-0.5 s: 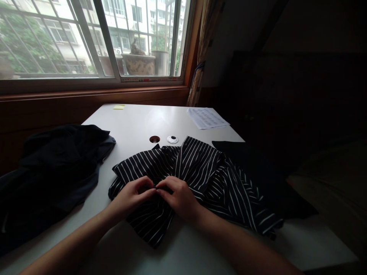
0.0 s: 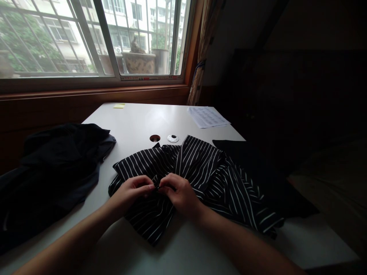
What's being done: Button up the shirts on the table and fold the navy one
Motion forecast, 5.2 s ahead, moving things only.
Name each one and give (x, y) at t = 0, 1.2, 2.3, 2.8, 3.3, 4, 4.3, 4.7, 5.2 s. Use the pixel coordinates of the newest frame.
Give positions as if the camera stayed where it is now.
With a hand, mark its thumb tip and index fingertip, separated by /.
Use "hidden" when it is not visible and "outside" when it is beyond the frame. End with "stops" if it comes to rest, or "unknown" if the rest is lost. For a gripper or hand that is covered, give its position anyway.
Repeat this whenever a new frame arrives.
left hand: (155, 187)/(154, 189) (156, 189)/(156, 191) (157, 188)/(155, 194) (157, 189)/(155, 195) (156, 188)/(154, 193) (124, 163)/(128, 165) (118, 166)/(125, 172) (148, 207)/(150, 202) (138, 218)/(155, 232)
right hand: (161, 189)/(160, 189) (160, 192)/(159, 190) (161, 194)/(157, 195) (161, 196)/(157, 197) (162, 198)/(159, 199) (176, 191)/(170, 190) (196, 162)/(189, 164) (185, 168)/(185, 160) (180, 175)/(179, 160)

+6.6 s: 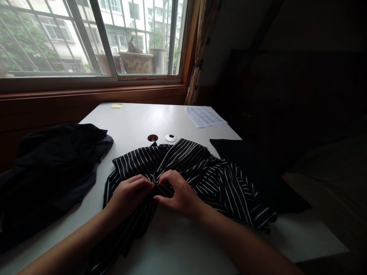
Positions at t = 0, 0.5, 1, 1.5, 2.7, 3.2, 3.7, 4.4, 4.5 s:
left hand: (151, 188)/(153, 189) (154, 190)/(153, 191) (152, 186)/(152, 189) (153, 187)/(153, 190) (149, 195)/(153, 196) (150, 192)/(154, 193) stops
right hand: (157, 197)/(161, 186) (160, 190)/(156, 189) (161, 189)/(157, 191) (162, 191)/(157, 192) (158, 197)/(158, 197) (159, 194)/(157, 194) (161, 195)/(158, 197) (163, 196)/(159, 200) (163, 196)/(159, 200)

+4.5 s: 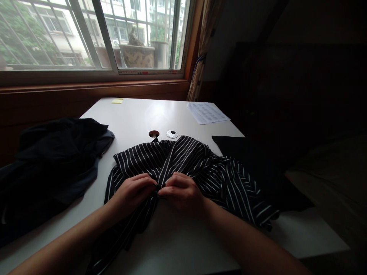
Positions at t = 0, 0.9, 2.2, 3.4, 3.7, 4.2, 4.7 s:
left hand: (154, 187)/(157, 188) (154, 189)/(157, 190) (155, 189)/(156, 191) (147, 174)/(147, 173) (148, 175)/(148, 174) (148, 179)/(149, 176) (148, 179)/(148, 175)
right hand: (164, 191)/(160, 195) (162, 194)/(159, 198) (164, 192)/(159, 196) (160, 194)/(157, 192) stops

